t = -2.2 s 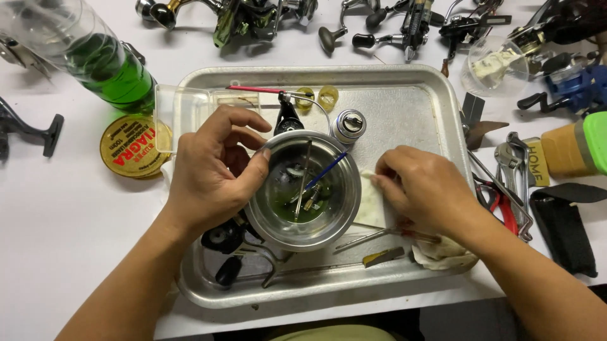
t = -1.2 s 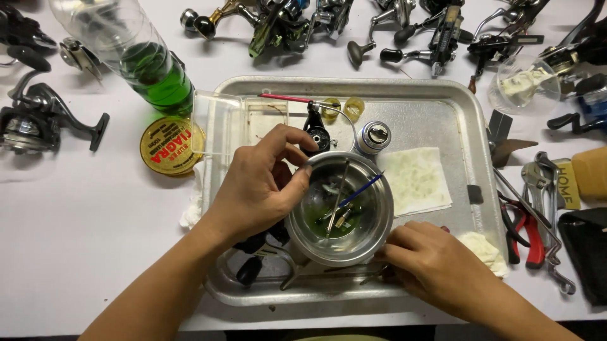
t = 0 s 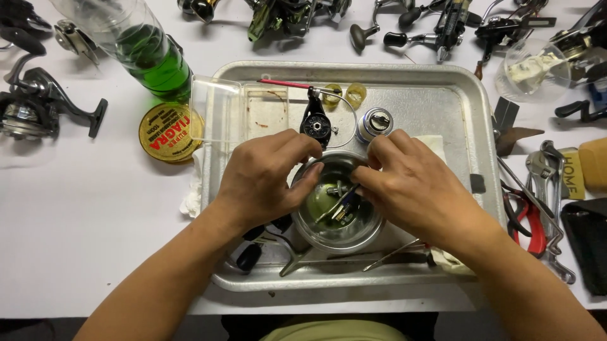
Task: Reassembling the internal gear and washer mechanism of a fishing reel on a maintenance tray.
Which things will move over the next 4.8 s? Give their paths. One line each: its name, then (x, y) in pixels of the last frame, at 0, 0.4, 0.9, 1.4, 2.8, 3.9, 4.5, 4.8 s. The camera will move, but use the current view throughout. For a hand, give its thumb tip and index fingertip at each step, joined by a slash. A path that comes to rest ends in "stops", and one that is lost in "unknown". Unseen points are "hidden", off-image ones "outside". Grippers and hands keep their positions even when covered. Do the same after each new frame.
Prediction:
small blue-handled brush: (352, 194) (351, 197) (341, 210) (337, 203) (410, 186) (376, 203) (355, 209) (346, 218)
left hand: (320, 164)/(316, 156) (313, 153)/(312, 151) (316, 157)/(314, 156) (310, 154)/(311, 154) (356, 197)/(363, 182) (358, 189)/(352, 185) (333, 174)/(323, 176) (334, 175)/(322, 175)
right hand: (362, 187)/(365, 177) (367, 191)/(367, 176) (365, 199)/(367, 187) (366, 190)/(368, 179) (396, 168)/(393, 160) (371, 199)/(365, 189) (377, 207)/(372, 199) (366, 213)/(365, 211)

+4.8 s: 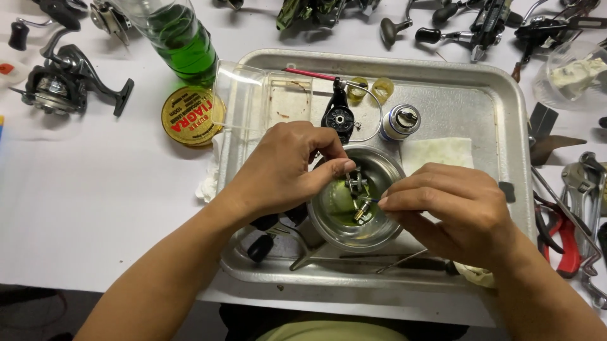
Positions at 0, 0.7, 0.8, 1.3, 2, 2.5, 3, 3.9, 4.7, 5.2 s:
small blue-handled brush: (376, 202) (373, 195) (378, 184) (376, 189) (376, 176) (372, 194) (375, 174) (367, 198) (377, 186) (373, 180)
left hand: (354, 168)/(342, 168) (356, 167)/(347, 165) (355, 167)/(348, 165) (355, 164)/(354, 162) (347, 155)/(349, 152) (345, 153)/(348, 153) (348, 155)/(348, 155) (348, 155)/(346, 155) (352, 159)/(344, 157) (351, 159)/(343, 157)
right hand: (386, 209)/(385, 207) (391, 202)/(385, 196) (398, 193)/(392, 189) (392, 194)/(386, 192) (394, 181)/(391, 177) (382, 196)/(381, 192) (395, 181)/(391, 182) (380, 204)/(377, 198) (391, 193)/(385, 189) (397, 195)/(386, 190)

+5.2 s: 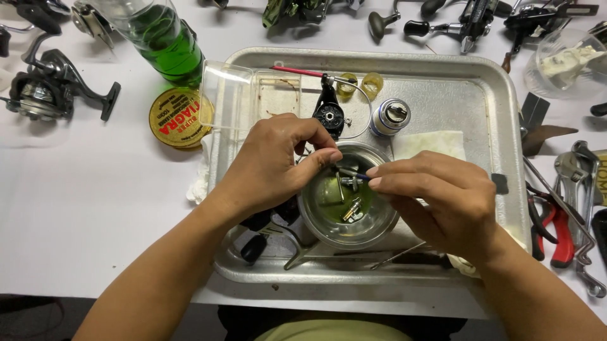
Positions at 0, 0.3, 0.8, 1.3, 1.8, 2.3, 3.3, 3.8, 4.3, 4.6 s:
small blue-handled brush: (361, 176) (355, 194) (358, 192) (362, 176) (361, 182) (363, 175) (355, 199) (354, 188) (359, 183) (361, 199)
right hand: (386, 191)/(375, 186) (367, 202)/(364, 200) (373, 200)/(367, 196) (384, 193)/(375, 187) (380, 193)/(371, 187) (384, 190)/(374, 186) (372, 200)/(367, 200) (373, 197)/(365, 194) (377, 198)/(368, 190) (373, 203)/(369, 201)

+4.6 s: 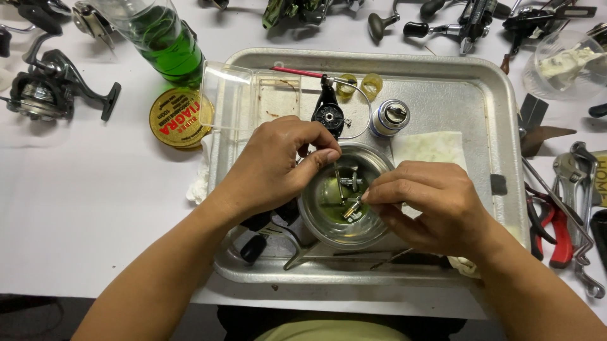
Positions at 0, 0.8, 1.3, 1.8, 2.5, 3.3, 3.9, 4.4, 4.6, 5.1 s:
small blue-handled brush: (360, 199) (353, 192) (353, 191) (351, 192) (351, 193) (377, 197) (356, 189) (356, 192) stops
left hand: (335, 156)/(334, 155) (338, 160)/(335, 158) (337, 160)/(335, 159) (338, 160)/(333, 159) (337, 160)/(333, 159) (338, 162)/(333, 160) (341, 162)/(333, 161) (344, 163)/(332, 163) stops
right hand: (372, 202)/(368, 200) (365, 200)/(361, 196) (367, 198)/(361, 194) (364, 197)/(359, 193) (360, 198)/(358, 192) (361, 200)/(359, 193) (363, 196)/(364, 193) (362, 199)/(364, 193) (363, 198)/(363, 194) (361, 202)/(363, 198)

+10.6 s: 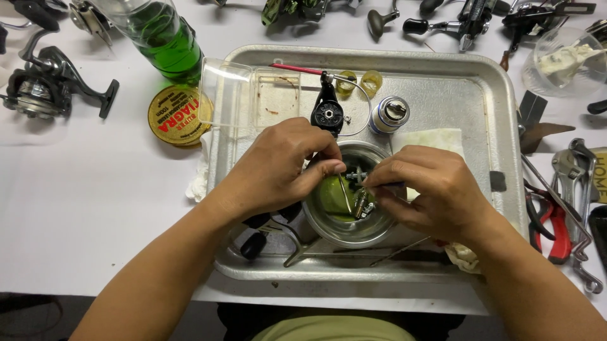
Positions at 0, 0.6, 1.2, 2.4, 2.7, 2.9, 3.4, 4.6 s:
small blue-handled brush: (379, 186) (371, 193) (363, 190) (370, 217) (378, 227) (387, 234) (403, 237) (434, 208)
thin metal reel shaft: (344, 192) (346, 192) (348, 190) (353, 138) (419, 150) (486, 150) (463, 155) (462, 160)
left hand: (342, 167)/(332, 166) (344, 166)/(336, 165) (343, 167)/(337, 165) (325, 133)/(325, 127) (379, 128)/(396, 121) (476, 117)/(488, 118) (459, 111)/(473, 129) (353, 160)/(352, 178)
right hand: (370, 189)/(368, 185) (374, 200)/(378, 198) (368, 196)/(371, 196) (369, 251)/(370, 246) (386, 271)/(379, 261) (397, 280)/(386, 264) (416, 274)/(404, 266) (434, 202)/(437, 202)

